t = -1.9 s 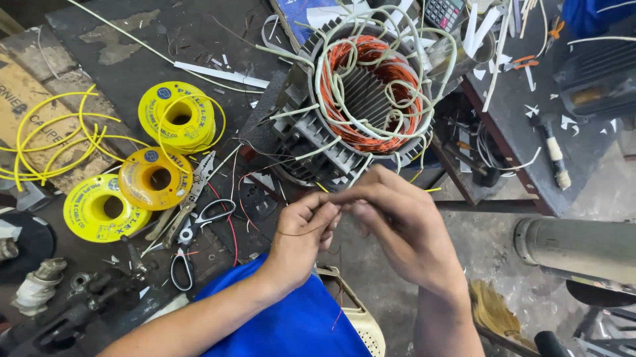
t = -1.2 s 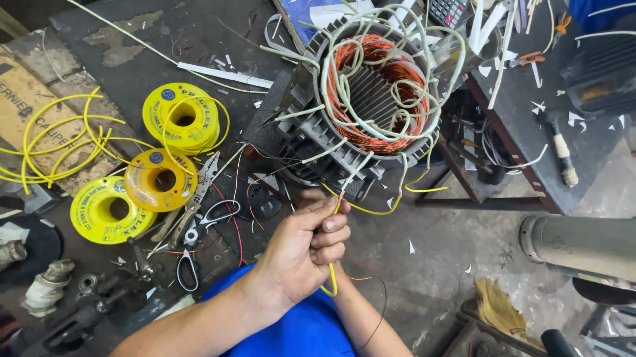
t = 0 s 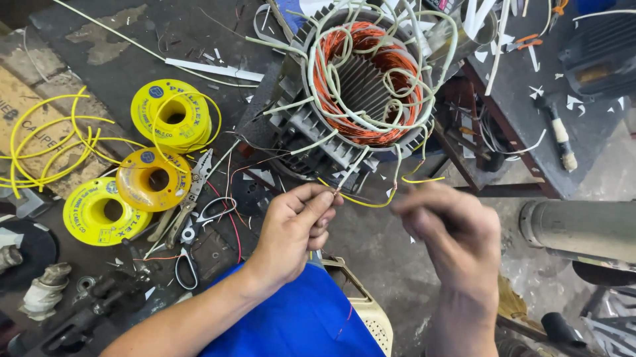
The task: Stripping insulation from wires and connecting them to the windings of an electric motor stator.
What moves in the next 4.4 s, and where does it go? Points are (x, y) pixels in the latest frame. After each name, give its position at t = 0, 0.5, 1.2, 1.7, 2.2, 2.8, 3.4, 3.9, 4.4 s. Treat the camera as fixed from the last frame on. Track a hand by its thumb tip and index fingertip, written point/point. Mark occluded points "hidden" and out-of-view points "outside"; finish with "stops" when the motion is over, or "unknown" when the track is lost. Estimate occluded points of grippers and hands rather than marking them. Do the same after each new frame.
short yellow lead wire: hidden (320, 279) (311, 259) (320, 269) (328, 279) hidden hidden (330, 280) (323, 282)
thin copper wire: (348, 315) (369, 281) (371, 267) (340, 308) (359, 275) (342, 328) (327, 300) (373, 278) (351, 271)
right hand: (410, 214)/(392, 211) (340, 233)/(332, 235) (354, 228)/(346, 203) (330, 186)/(319, 163) (364, 226)/(354, 228) (352, 240)/(345, 218) (351, 196)/(350, 174) (361, 223)/(351, 225) (327, 219)/(318, 208)

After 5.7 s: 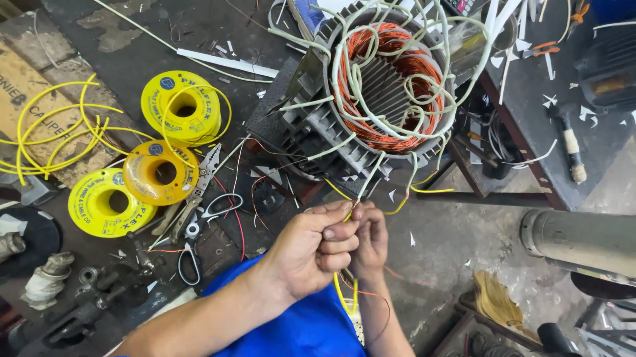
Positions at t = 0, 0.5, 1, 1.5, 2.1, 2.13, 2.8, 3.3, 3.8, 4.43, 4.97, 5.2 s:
metal wire stripper pliers: (196, 193) (196, 193) (196, 193) (196, 193) (196, 193) (196, 193) (196, 193) (196, 201) (203, 191) (179, 284) (402, 292) (453, 311)
short yellow lead wire: hidden hidden hidden hidden outside outside outside (345, 257) (388, 286) stops
thin copper wire: (383, 299) (369, 289) (329, 312) (383, 287) (337, 320) (336, 318) (348, 311) (365, 299) stops
left hand: (352, 206)/(363, 212) (353, 211)/(373, 200) (338, 225)/(329, 239) (351, 207)/(362, 210) (353, 193)/(353, 205) (352, 193)/(352, 205) (316, 227)/(326, 212) (203, 225)/(187, 215) (207, 216)/(194, 193) (252, 323)/(220, 346) outside/(413, 354) (358, 293)/(366, 288)
right hand: (368, 220)/(358, 228) (396, 224)/(383, 219) (332, 208)/(305, 169) (409, 230)/(427, 218) (406, 266)/(399, 248) (401, 263)/(394, 248) (237, 241)/(234, 237) (313, 254)/(308, 249) (378, 257)/(369, 251) outside/(375, 329) (399, 316)/(372, 268) (426, 346)/(430, 283)

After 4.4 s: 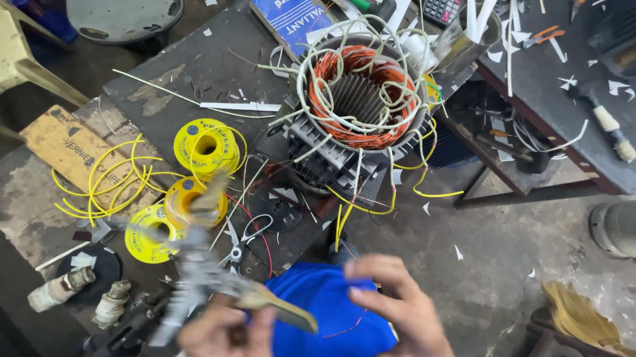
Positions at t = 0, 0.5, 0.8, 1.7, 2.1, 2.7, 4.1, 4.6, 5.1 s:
metal wire stripper pliers: (204, 273) (402, 270) (454, 282) (391, 215) (379, 206) (366, 196) (361, 196) (363, 199) (372, 213)
short yellow lead wire: (342, 224) (342, 224) (342, 224) (349, 237) (358, 237) (348, 231) (344, 235) (346, 238) (354, 206)
thin copper wire: (356, 322) (356, 322) (356, 322) (372, 263) (399, 267) (396, 266) (402, 272) (406, 268) (396, 269)
left hand: (264, 303)/(238, 322) (403, 331)/(412, 320) (342, 258)/(351, 254) (357, 206)/(366, 189) (365, 211)/(373, 199) (361, 211)/(366, 214) (356, 214)/(362, 211) (356, 216)/(361, 208) (355, 212)/(361, 203)
right hand: (375, 351)/(359, 286) (403, 291)/(378, 255) (431, 317)/(430, 258) (411, 242)/(401, 201) (408, 230)/(396, 194) (400, 225)/(385, 192) (392, 235)/(380, 197) (394, 229)/(376, 196) (368, 233)/(392, 203)

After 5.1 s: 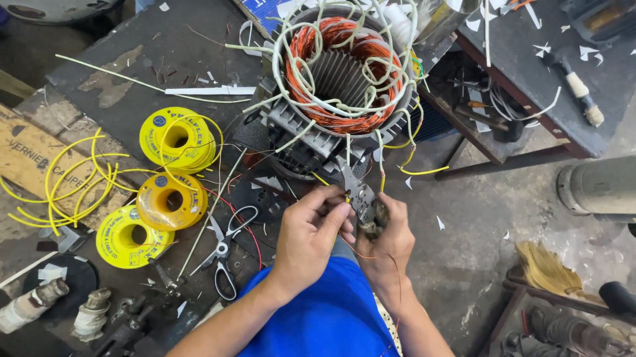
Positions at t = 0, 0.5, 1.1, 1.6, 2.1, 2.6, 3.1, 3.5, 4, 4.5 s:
metal wire stripper pliers: (362, 200) (357, 194) (361, 190) (357, 195) (353, 192) (350, 190) (354, 191) (351, 189) stops
left hand: (347, 204)/(351, 194) (352, 204)/(356, 186) (358, 205)/(358, 186) (347, 205)/(351, 188) (344, 205)/(348, 198) (342, 203)/(343, 199) (350, 206)/(352, 193) (346, 206)/(348, 194) (342, 206)/(344, 192) (342, 201)/(347, 207)
right hand: (359, 220)/(382, 189) (351, 211)/(364, 176) (358, 212)/(368, 178) (352, 206)/(367, 174) (358, 204)/(372, 173) (368, 213)/(368, 176) (347, 212)/(367, 173) (347, 214)/(364, 178) (343, 209)/(366, 175) (372, 197)/(366, 167)

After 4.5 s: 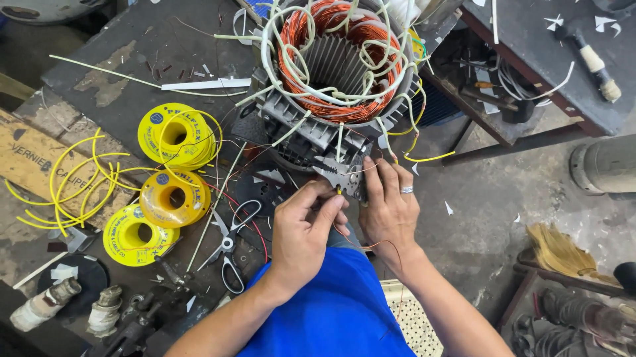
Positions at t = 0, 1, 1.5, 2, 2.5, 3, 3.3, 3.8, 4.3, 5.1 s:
metal wire stripper pliers: (348, 178) (386, 196) (340, 209) (340, 207) (338, 207) (338, 206) (341, 210) hidden hidden (270, 225)
short yellow lead wire: (339, 192) (315, 186) (311, 199) (307, 212) (306, 240) (305, 245) (312, 198) (326, 212) (329, 216) (379, 208)
thin copper wire: (392, 245) (340, 243) (355, 269) (357, 271) (359, 270) (362, 270) (363, 269) (383, 286) (337, 242) (477, 217)
left hand: (341, 195)/(346, 200) (313, 190)/(321, 177) (303, 179)/(308, 180) (305, 178)/(315, 187) (305, 176)/(317, 184) (306, 177)/(317, 186) (310, 186)/(327, 186) (327, 193)/(341, 184) (319, 193)/(341, 174) (365, 175)/(372, 169)
right hand: (374, 189)/(366, 158) (381, 214)/(382, 175) (342, 236)/(334, 213) (341, 234)/(333, 212) (331, 231)/(325, 212) (333, 228)/(328, 213) (337, 237)/(331, 220) (285, 248)/(286, 237) (342, 285)/(326, 249) (383, 222)/(388, 201)

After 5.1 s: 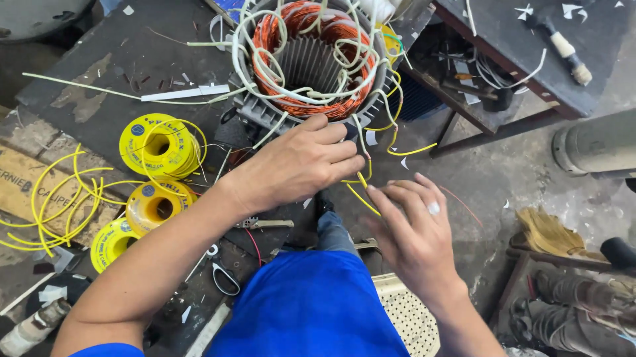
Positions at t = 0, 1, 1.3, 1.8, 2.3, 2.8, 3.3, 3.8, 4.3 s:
metal wire stripper pliers: (260, 224) (260, 224) (260, 224) (260, 224) (260, 224) (260, 224) (243, 222) (233, 221) (369, 262)
short yellow lead wire: (366, 200) (402, 218) (427, 207) (425, 176) (381, 226) (391, 207) (377, 205) (377, 205) (357, 218)
thin copper wire: (459, 202) (187, 230) (191, 225) (198, 215) (193, 222) (402, 225) (410, 200) (410, 200) (391, 204)
left hand: (349, 169)/(356, 163) (357, 165)/(355, 161) (370, 152)/(367, 147) (372, 151)/(373, 141) (368, 159)/(365, 158) (356, 163)/(355, 169) (303, 162)/(306, 134) (334, 200)/(343, 183) (346, 196)/(345, 186)
right hand: (370, 214)/(373, 193) (358, 170)/(363, 177) (429, 164)/(425, 148) (361, 177)/(372, 155) (382, 162)/(383, 166) (379, 137)/(381, 149) (316, 268)/(304, 265) (263, 237)/(246, 208) (366, 281)/(357, 255)

